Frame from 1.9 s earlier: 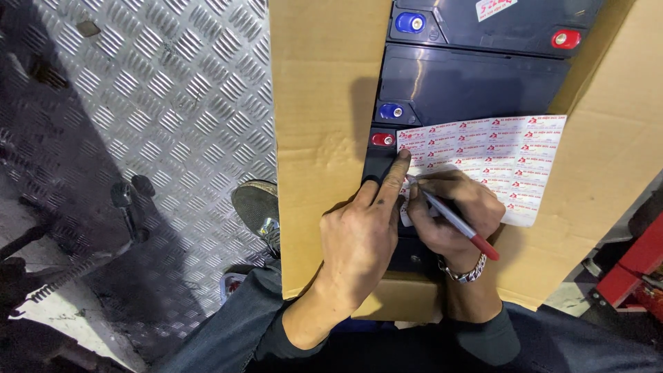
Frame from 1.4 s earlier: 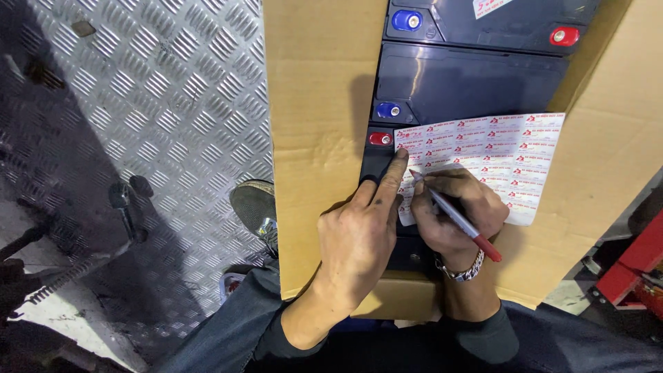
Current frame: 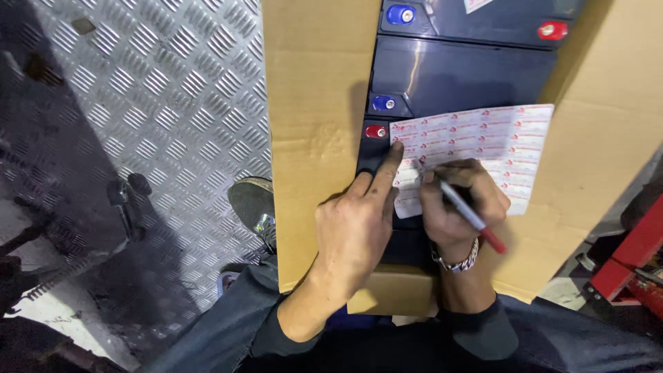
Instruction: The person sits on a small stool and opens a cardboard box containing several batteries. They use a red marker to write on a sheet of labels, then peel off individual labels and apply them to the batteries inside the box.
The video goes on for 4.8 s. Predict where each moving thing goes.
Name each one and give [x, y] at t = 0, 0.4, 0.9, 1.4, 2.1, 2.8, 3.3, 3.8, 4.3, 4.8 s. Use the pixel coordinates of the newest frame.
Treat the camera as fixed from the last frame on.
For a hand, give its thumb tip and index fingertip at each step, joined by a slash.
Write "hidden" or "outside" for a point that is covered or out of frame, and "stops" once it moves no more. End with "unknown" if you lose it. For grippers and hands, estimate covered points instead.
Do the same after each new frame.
red and silver marker: [467, 212] [573, 348] outside outside outside hidden hidden hidden hidden hidden
red marker cap: hidden [385, 270] outside hidden hidden hidden hidden hidden hidden hidden
white sheet of red-printed labels: [472, 153] [472, 153] [472, 153] [472, 153] [472, 153] [472, 153] [465, 159] [501, 301] outside outside
left hand: [395, 188]/[397, 143] [416, 286]/[400, 193] outside outside outside outside/[576, 366] [396, 185]/[384, 169] [426, 316]/[426, 271] outside outside
right hand: [435, 171]/[444, 176] [541, 331]/[538, 295] outside outside outside outside [442, 226]/[470, 190] outside outside outside

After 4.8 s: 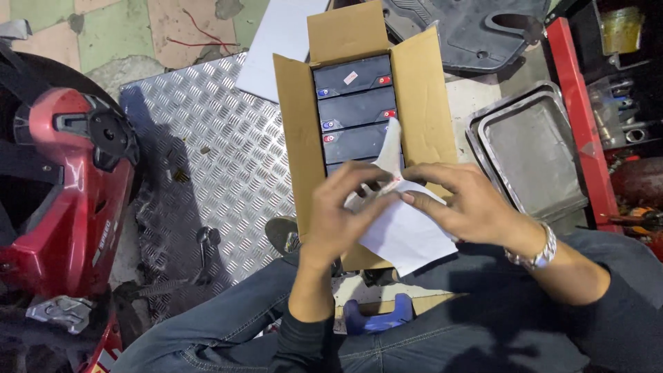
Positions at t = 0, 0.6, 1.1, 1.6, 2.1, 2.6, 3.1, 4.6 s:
white sheet of red-printed labels: [402, 218] [428, 206] [427, 207] [428, 209] [432, 214] [432, 217] [428, 216] [415, 128]
left hand: [395, 192]/[386, 173] [423, 183]/[415, 173] [421, 180]/[413, 175] [418, 180]/[412, 176] [418, 183]/[412, 180] [416, 186]/[410, 178] [411, 177]/[406, 175] [369, 151]/[334, 124]
right hand: [407, 197]/[397, 178] [429, 184]/[420, 171] [419, 186]/[415, 173] [421, 186]/[417, 174] [420, 188]/[418, 178] [422, 190]/[418, 179] [420, 190]/[416, 178] [429, 174]/[428, 172]

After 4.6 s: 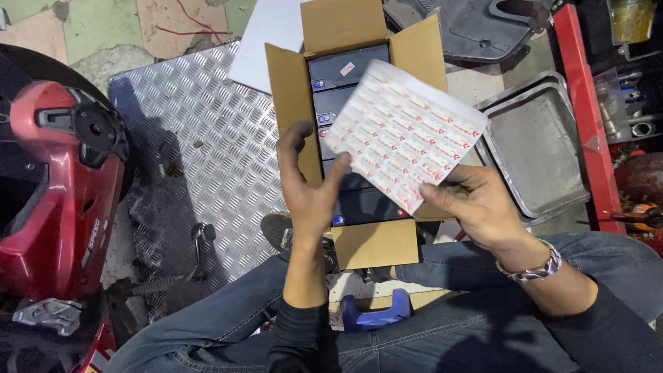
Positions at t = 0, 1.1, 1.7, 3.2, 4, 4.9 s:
white sheet of red-printed labels: [404, 135] [408, 193] [406, 202] [412, 212] [421, 218] [411, 200]
left hand: [355, 160]/[318, 131] [366, 182]/[364, 176] [396, 181]/[391, 175] [403, 179]/[398, 178] [397, 185]/[395, 174] [404, 186]/[396, 175]
right hand: [419, 184]/[417, 182] [419, 192]/[430, 151] [414, 185]/[409, 181] [407, 188]/[410, 188] [421, 194]/[415, 183] [416, 192]/[404, 185]

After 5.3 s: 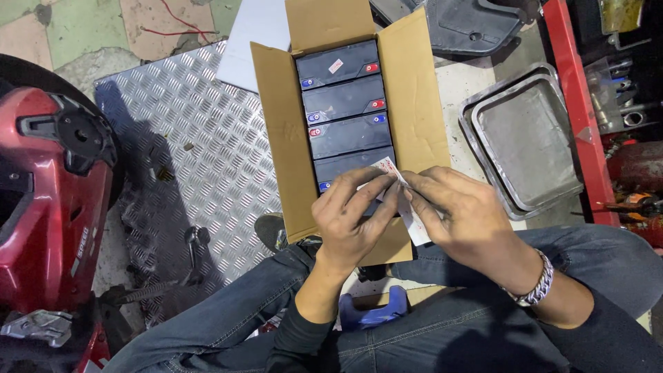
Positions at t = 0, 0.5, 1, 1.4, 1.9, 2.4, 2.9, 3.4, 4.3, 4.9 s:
white sheet of red-printed labels: [404, 202] [408, 210] [412, 219] [405, 218] [423, 230] [398, 215] [397, 213] [399, 212] [404, 213] [405, 211]
left hand: [398, 185]/[393, 181] [393, 182]/[388, 182] [387, 184]/[382, 171] [383, 185]/[379, 174] [404, 206]/[403, 195] [392, 186]/[388, 177] [398, 192]/[402, 184] [396, 190]/[398, 181] [399, 188]/[399, 179] [394, 183]/[393, 175]
right hand: [407, 193]/[396, 180] [404, 196]/[394, 183] [411, 195]/[403, 179] [408, 188]/[404, 169] [409, 194]/[408, 195] [402, 184]/[402, 179] [400, 189]/[407, 183] [403, 184]/[408, 180] [403, 184]/[407, 179] [407, 175]/[412, 173]

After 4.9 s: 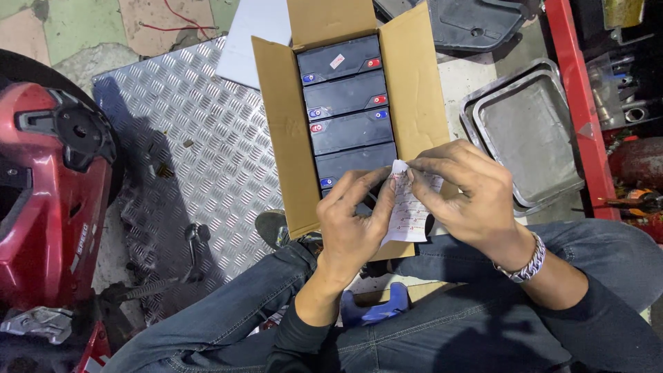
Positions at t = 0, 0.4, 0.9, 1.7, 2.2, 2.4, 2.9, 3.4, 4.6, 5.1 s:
white sheet of red-printed labels: [405, 207] [407, 208] [407, 208] [409, 209] [416, 221] [415, 217] [407, 205] [407, 206] [411, 213] [413, 213]
left hand: [394, 179]/[394, 171] [391, 178]/[390, 169] [391, 179]/[388, 170] [382, 180]/[369, 174] [398, 184]/[390, 175] [401, 185]/[394, 175] [409, 190]/[398, 178] [403, 186]/[393, 176] [389, 178]/[383, 176] [387, 176]/[381, 174]
right hand: [408, 171]/[412, 169] [410, 169]/[414, 167] [405, 172]/[410, 170] [412, 181]/[408, 171] [411, 185]/[405, 180] [410, 185]/[407, 182] [414, 187]/[407, 177] [414, 187]/[405, 175] [410, 184]/[407, 177] [414, 181]/[412, 175]

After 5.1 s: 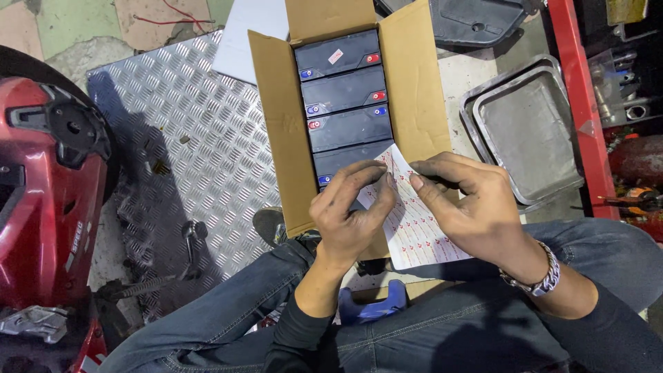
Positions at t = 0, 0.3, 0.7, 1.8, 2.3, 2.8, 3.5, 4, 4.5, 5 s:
white sheet of red-printed labels: [412, 212] [416, 201] [398, 226] [404, 207] [400, 210] [402, 194] [412, 210] [412, 205] [412, 210] [410, 214]
small white and red label: hidden hidden [330, 108] [340, 89] stops
left hand: [387, 174]/[380, 173] [374, 167]/[371, 165] [335, 113]/[333, 114] [347, 107]/[333, 95] [356, 118]/[336, 93] [359, 143]/[359, 130] [402, 183]/[399, 175] [408, 187]/[410, 179] [407, 191]/[409, 183] [404, 185]/[403, 180]
right hand: [414, 179]/[412, 173] [421, 168]/[417, 161] [399, 196]/[393, 190] [400, 180]/[394, 181] [400, 183]/[394, 182] [417, 164]/[412, 156] [419, 174]/[416, 166] [425, 181]/[422, 174] [420, 181]/[416, 177] [420, 184]/[418, 176]

